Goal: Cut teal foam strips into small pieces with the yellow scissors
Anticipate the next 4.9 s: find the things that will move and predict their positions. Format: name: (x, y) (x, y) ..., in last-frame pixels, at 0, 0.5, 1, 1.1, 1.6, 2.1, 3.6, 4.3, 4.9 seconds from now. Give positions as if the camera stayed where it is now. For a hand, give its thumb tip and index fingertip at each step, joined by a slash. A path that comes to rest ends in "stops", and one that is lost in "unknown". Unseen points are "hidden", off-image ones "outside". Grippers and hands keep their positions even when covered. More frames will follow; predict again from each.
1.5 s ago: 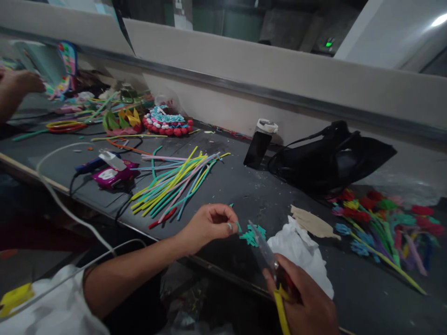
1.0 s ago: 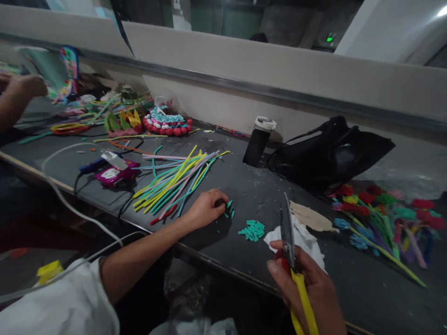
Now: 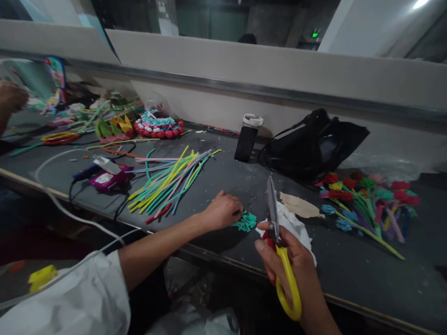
scissors with yellow and red handles: (277, 242) (277, 238) (276, 231) (276, 231) (274, 235) (273, 240) (252, 249) (256, 253) (254, 255)
small teal foam piece: hidden (245, 207) (252, 232) (246, 227) (237, 228) (251, 239) (222, 210) (226, 212) (227, 214)
left hand: (237, 215)/(239, 217) (239, 212)/(239, 213) (246, 230)/(247, 233) (243, 228)/(244, 228) (240, 231)/(236, 231) (250, 247)/(245, 246) (227, 219)/(223, 219) (229, 223)/(224, 222) (229, 223)/(227, 222)
right hand: (257, 241)/(259, 228) (256, 237)/(260, 223) (258, 231)/(265, 217) (258, 230)/(265, 217) (256, 233)/(264, 219) (253, 240)/(262, 224) (244, 251)/(249, 237) (251, 256)/(251, 239) (247, 254)/(249, 242)

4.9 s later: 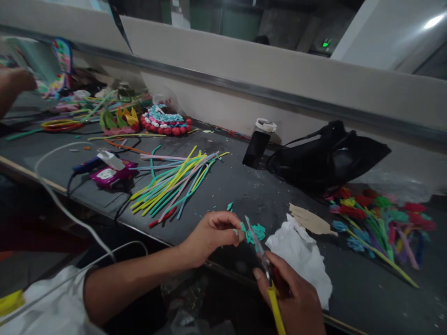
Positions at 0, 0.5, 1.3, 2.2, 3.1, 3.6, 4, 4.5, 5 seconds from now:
scissors with yellow and red handles: (267, 273) (283, 266) (275, 274) (269, 266) (271, 266) (276, 268) (282, 266) (289, 262) (279, 268)
small teal foam piece: (243, 227) (256, 262) (258, 254) (240, 225) (240, 226) (246, 234) (256, 262) (258, 258) (253, 246)
left hand: (246, 238)/(242, 236) (258, 268)/(262, 269) (262, 265)/(258, 261) (241, 233)/(239, 232) (244, 237)/(240, 235) (247, 241)/(245, 241) (259, 268)/(263, 270) (263, 265)/(260, 263) (258, 254)/(253, 252)
right hand: (259, 271)/(261, 257) (262, 266)/(265, 245) (270, 268)/(271, 250) (271, 269)/(267, 251) (282, 282)/(267, 253) (265, 268)/(269, 253) (261, 266)/(265, 245) (264, 263)/(272, 242) (263, 264)/(268, 246)

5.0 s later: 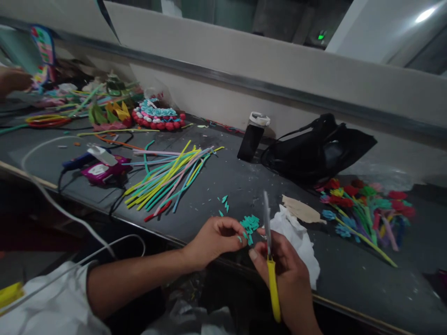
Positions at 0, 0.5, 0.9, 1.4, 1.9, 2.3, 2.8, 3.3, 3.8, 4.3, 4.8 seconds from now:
scissors with yellow and red handles: (270, 253) (260, 254) (261, 255) (261, 256) (270, 255) (272, 253) (280, 253) (276, 254) (258, 256) stops
small teal foam piece: (245, 234) (231, 218) (232, 217) (234, 218) (241, 232) (246, 253) (250, 245) (249, 244) (235, 222) stops
left hand: (250, 241)/(245, 240) (232, 223)/(232, 222) (233, 225)/(232, 224) (235, 227)/(233, 226) (241, 240)/(240, 239) (249, 260)/(249, 261) (254, 252)/(249, 249) (253, 249)/(247, 246) (236, 233)/(233, 230) stops
right hand: (254, 251)/(260, 234) (255, 255)/(259, 240) (260, 257)/(260, 241) (265, 260)/(260, 242) (255, 258)/(259, 241) (251, 258)/(255, 237) (256, 249)/(265, 232) (256, 251)/(262, 235) (251, 261)/(257, 243) stops

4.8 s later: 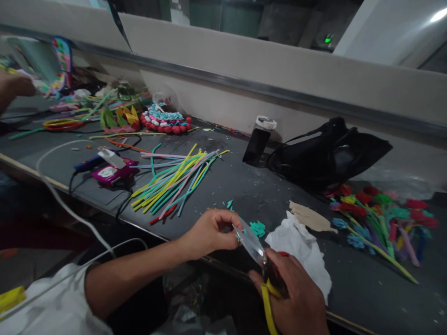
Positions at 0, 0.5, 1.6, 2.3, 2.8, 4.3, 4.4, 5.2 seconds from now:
scissors with yellow and red handles: (265, 266) (265, 267) (266, 267) (264, 267) (262, 266) (267, 264) (267, 263) (262, 257)
small teal foam piece: (242, 232) (242, 232) (239, 225) (240, 231) (241, 230) (242, 222) (243, 223) (239, 224)
left hand: (241, 244)/(242, 240) (243, 247)/(242, 241) (241, 240)/(239, 235) (242, 245)/(242, 242) (242, 247)/(244, 241) (246, 230)/(245, 222) (246, 230)/(245, 223) (250, 236)/(244, 233)
right hand: (255, 271)/(264, 253) (255, 272)/(265, 253) (257, 270)/(265, 253) (256, 269)/(264, 252) (252, 272)/(261, 252) (258, 268)/(267, 251) (256, 266)/(266, 250) (250, 261)/(261, 241)

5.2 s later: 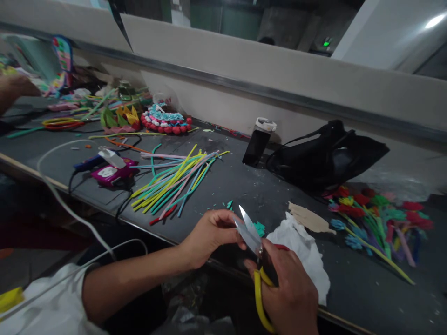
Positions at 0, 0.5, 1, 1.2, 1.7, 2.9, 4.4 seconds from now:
scissors with yellow and red handles: (261, 258) (260, 257) (259, 257) (260, 258) (260, 259) (290, 269) (276, 255)
small teal foam piece: (239, 224) (239, 225) (239, 225) (239, 226) (239, 226) (229, 204) hidden
left hand: (250, 236)/(244, 233) (251, 237)/(245, 236) (252, 239)/(246, 237) (253, 240)/(246, 238) (253, 240)/(246, 239) (221, 205)/(225, 203) (241, 226)/(241, 228)
right hand: (250, 261)/(261, 241) (249, 261)/(261, 240) (250, 261)/(260, 241) (250, 261)/(259, 242) (251, 264)/(261, 242) (274, 271)/(283, 253) (262, 252)/(270, 235)

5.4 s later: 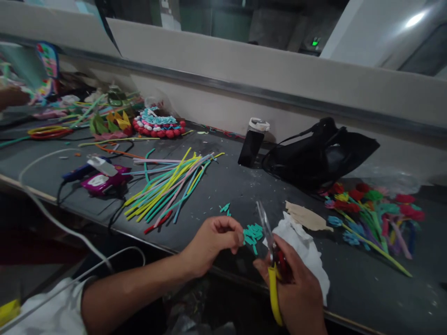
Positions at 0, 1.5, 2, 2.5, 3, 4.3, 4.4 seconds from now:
scissors with yellow and red handles: (271, 256) (254, 265) (279, 259) (279, 256) (288, 256) (265, 263) (266, 264)
small teal foam piece: (244, 234) (231, 219) (253, 257) (255, 259) (258, 256) (236, 220) (237, 221)
left hand: (243, 243)/(242, 241) (234, 224)/(231, 226) (255, 262)/(252, 258) (258, 265)/(255, 262) (260, 263)/(257, 260) (238, 225)/(234, 226) (239, 226)/(235, 227)
right hand: (258, 260)/(270, 238) (243, 270)/(251, 249) (259, 260)/(260, 242) (260, 260)/(261, 241) (262, 260)/(269, 239) (258, 266)/(263, 249) (258, 267)/(264, 250)

